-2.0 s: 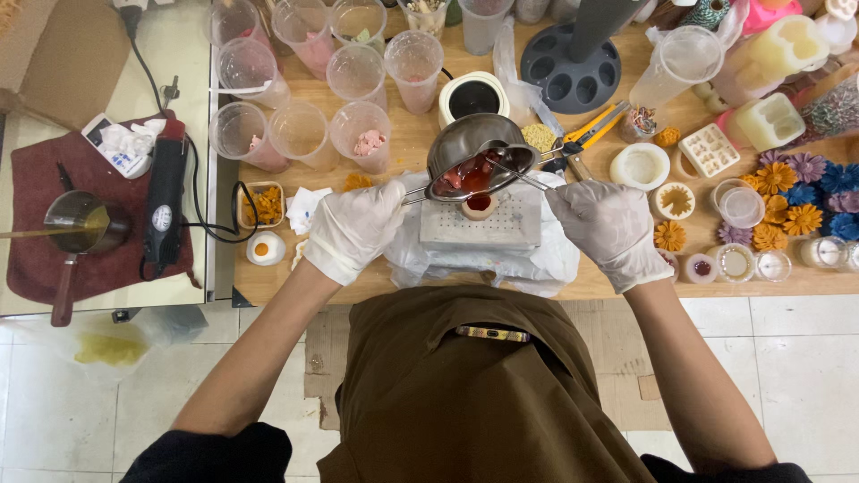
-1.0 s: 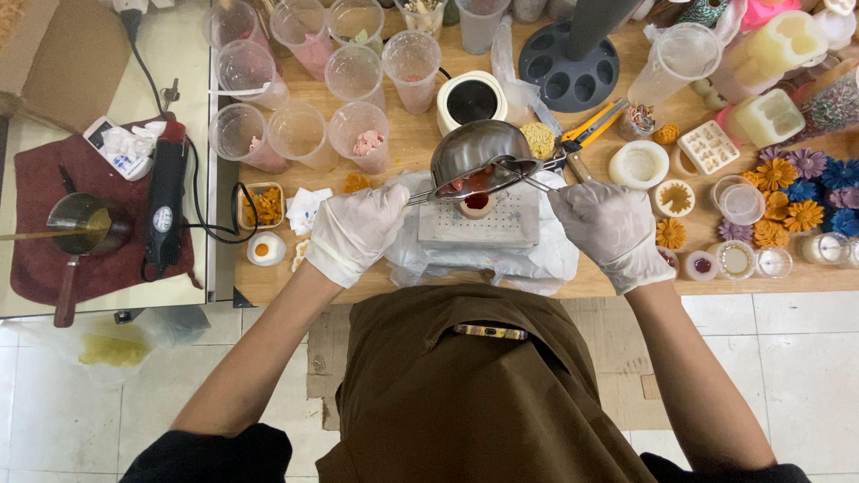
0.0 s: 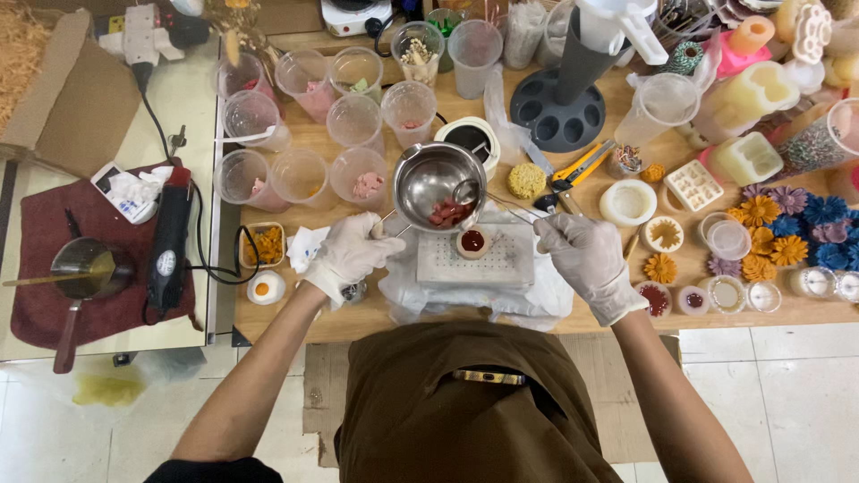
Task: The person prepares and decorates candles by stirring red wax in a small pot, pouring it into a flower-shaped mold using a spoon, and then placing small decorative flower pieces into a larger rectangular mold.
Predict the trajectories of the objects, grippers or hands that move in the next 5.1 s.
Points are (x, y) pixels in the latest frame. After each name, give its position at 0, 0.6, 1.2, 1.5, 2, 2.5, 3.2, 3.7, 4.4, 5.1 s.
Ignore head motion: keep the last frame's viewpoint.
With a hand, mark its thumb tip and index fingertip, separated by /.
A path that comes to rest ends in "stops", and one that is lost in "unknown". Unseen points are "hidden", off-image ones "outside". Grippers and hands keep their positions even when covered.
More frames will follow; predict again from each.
steel melting pot with wire handle: (439, 186) (475, 145) (465, 136) stops
small metal spoon: (494, 201) (517, 143) (492, 145) (489, 166) (482, 136) (487, 147) (473, 138) (490, 148) stops
left hand: (402, 243)/(379, 248) (452, 193)/(434, 203) (439, 206)/(415, 158) (447, 222)/(421, 181) (446, 221)/(417, 198) (449, 216)/(399, 194) stops
right hand: (537, 227)/(542, 230) (541, 161)/(546, 172) (505, 150)/(505, 142) (498, 183)/(497, 174) (493, 147)/(498, 148) (509, 157)/(508, 157) (491, 151)/(497, 155) (504, 156)/(508, 159) (503, 167)/(504, 169) (514, 167)/(510, 167)

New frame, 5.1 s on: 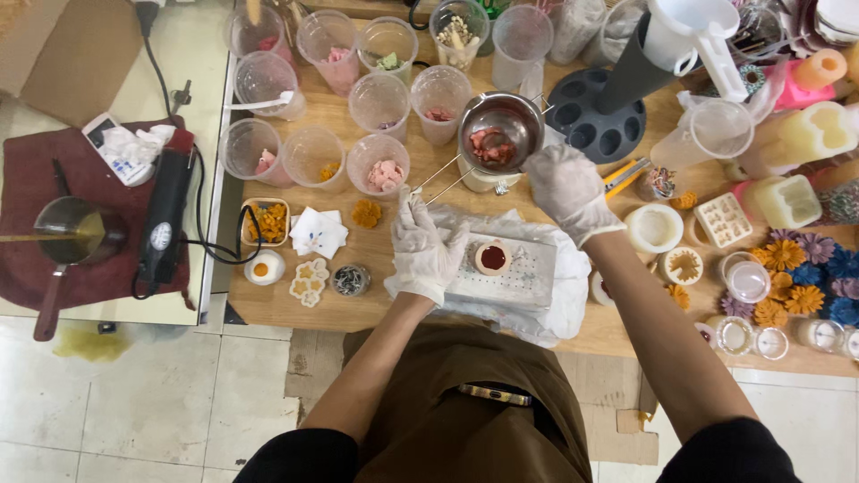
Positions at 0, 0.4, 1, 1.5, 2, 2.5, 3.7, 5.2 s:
right hand: (540, 174)/(536, 173) (543, 161)/(545, 166) (531, 171)/(536, 169) (524, 163)/(531, 164) (531, 170)/(531, 170) (546, 166)/(550, 167) (523, 167)/(528, 172) (524, 162)/(537, 172)

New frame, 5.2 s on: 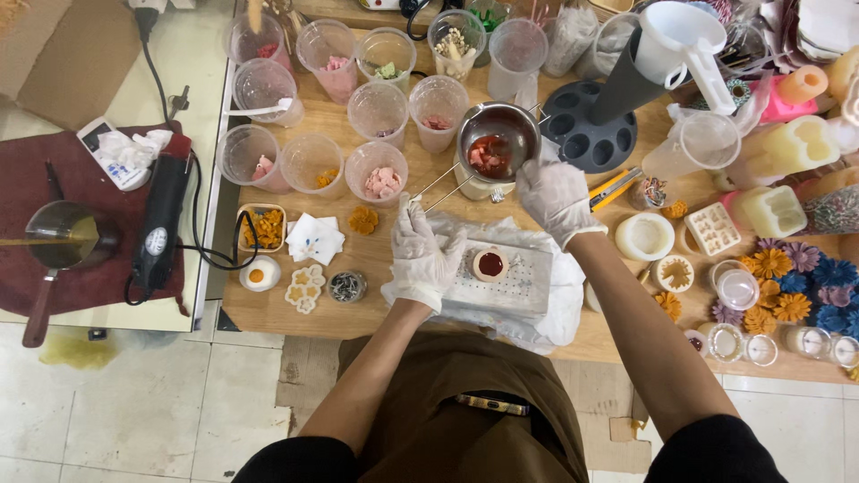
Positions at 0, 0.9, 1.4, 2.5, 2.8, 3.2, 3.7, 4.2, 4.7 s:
small metal spoon: (511, 157) (495, 164) (501, 161) (512, 150) (511, 154) (517, 151) (525, 170) (532, 157) (503, 177)
left hand: (462, 231)/(412, 198) (462, 232)/(415, 199) (463, 233)/(416, 200) (462, 228)/(412, 197) (463, 228)/(414, 195) (464, 228)/(419, 195) (460, 194)/(436, 146) (461, 193)/(445, 186) (424, 228)/(402, 218)
right hand: (519, 171)/(532, 181) (507, 184)/(519, 192) (507, 177)/(516, 187) (525, 167)/(537, 177) (521, 171)/(535, 180) (527, 160)/(539, 167) (553, 161)/(551, 162) (572, 163)/(565, 167) (546, 153)/(568, 177)

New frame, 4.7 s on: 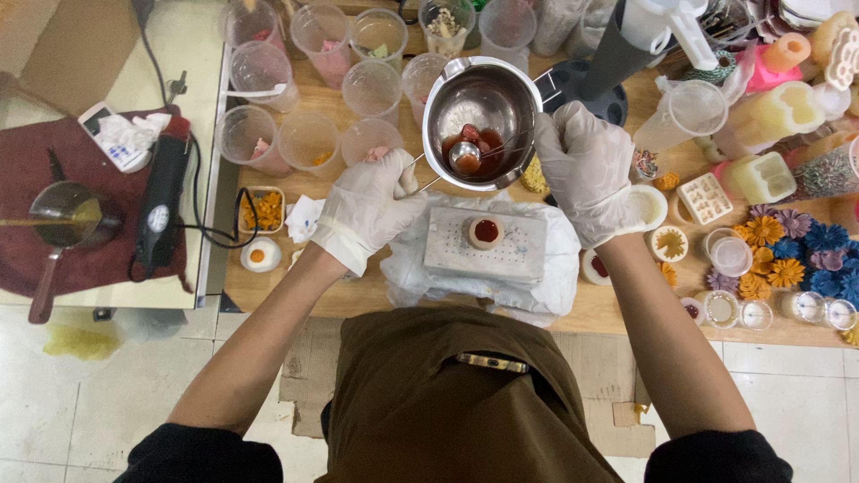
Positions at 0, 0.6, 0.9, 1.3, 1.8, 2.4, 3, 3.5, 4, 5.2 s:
steel melting pot with wire handle: (482, 123) (461, 169) (456, 176) (437, 170) (445, 164) (455, 165) (495, 118) (508, 112) stops
small metal spoon: (497, 152) (495, 179) (507, 197) (512, 219) (517, 218) (518, 220) (514, 135) (519, 124) (519, 124) hidden
small round beige silicone mold: (485, 232) (485, 232) (485, 232) (485, 232) (485, 232) (485, 232) (485, 232) (485, 232) (486, 231) (574, 224)
left hand: (423, 196)/(401, 187) (414, 225)/(395, 219) (409, 230)/(391, 224) (393, 227)/(376, 224) (398, 219)/(382, 214) (413, 224)/(389, 219) (458, 179)/(443, 180) (472, 179)/(444, 121) (441, 198)/(419, 154) (499, 221)/(499, 189)
right hand: (537, 118)/(558, 140) (533, 139)/(549, 164) (557, 159)/(563, 181) (552, 196)/(557, 216) (543, 216)/(561, 235) (560, 204)/(571, 228) (571, 153)/(570, 156) (487, 267)/(522, 197) (476, 245)/(493, 212) (553, 235)/(583, 202)

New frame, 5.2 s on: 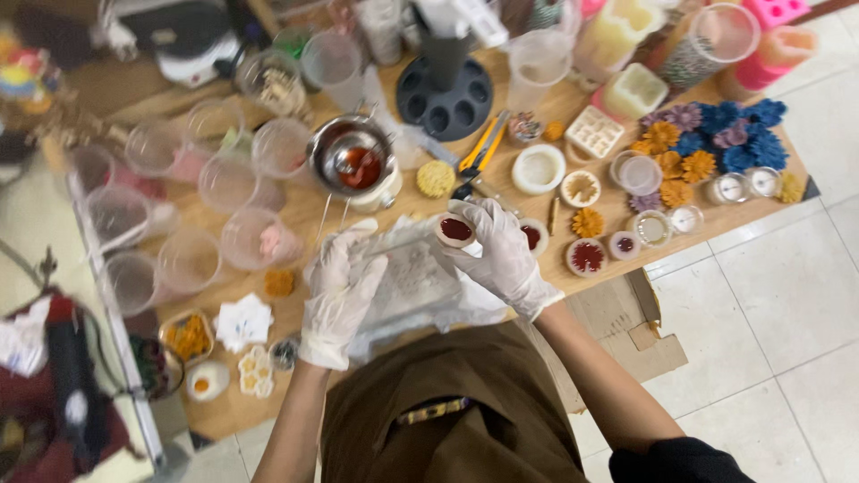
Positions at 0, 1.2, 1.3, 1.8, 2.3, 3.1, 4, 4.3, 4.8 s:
small round beige silicone mold: (456, 231) (716, 239) (713, 240) (691, 238) (704, 228) stops
round clear plastic lid: (640, 174) (640, 174) (640, 174) (640, 174) (640, 174) (610, 181) stops
left hand: (382, 263)/(367, 231) (483, 247)/(487, 210) (483, 246)/(488, 211) (488, 246)/(495, 211) (485, 246)/(491, 211) (484, 244)/(488, 210) (483, 253)/(491, 218) (487, 251)/(494, 214) (492, 248)/(494, 208)
right hand: (445, 248)/(455, 205) (692, 244)/(727, 226) (693, 241)/(723, 227) (672, 240)/(702, 229) (687, 235)/(756, 221) (588, 211)/(624, 157) (590, 169)/(594, 160) (601, 196)/(635, 161) (605, 198)/(619, 178)

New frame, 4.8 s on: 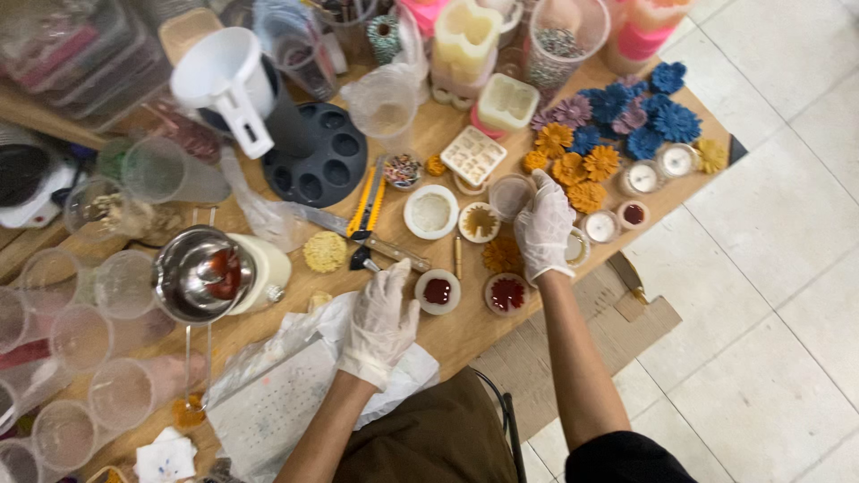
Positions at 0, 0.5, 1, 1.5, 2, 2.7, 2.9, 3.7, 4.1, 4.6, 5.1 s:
white multi-flower silicone mold: outside outside outside outside outside (240, 454) outside (305, 381) (314, 384) stops
left hand: (415, 302)/(403, 261) (415, 301)/(406, 259) (414, 292)/(403, 256) (188, 394)/(142, 372) outside (249, 469)/(209, 476) outside (316, 415)/(267, 369) (262, 366)/(262, 352) (326, 324)/(316, 321) (316, 325)/(312, 320)
right hand: (531, 199)/(539, 173) (596, 215)/(597, 206) (548, 222)/(547, 223) (459, 266)/(465, 261) (321, 352)/(320, 342) (298, 364)/(300, 357) (312, 353)/(308, 344) (354, 336)/(346, 329) (315, 343)/(307, 332) (310, 347)/(302, 343) (305, 349)/(306, 343)

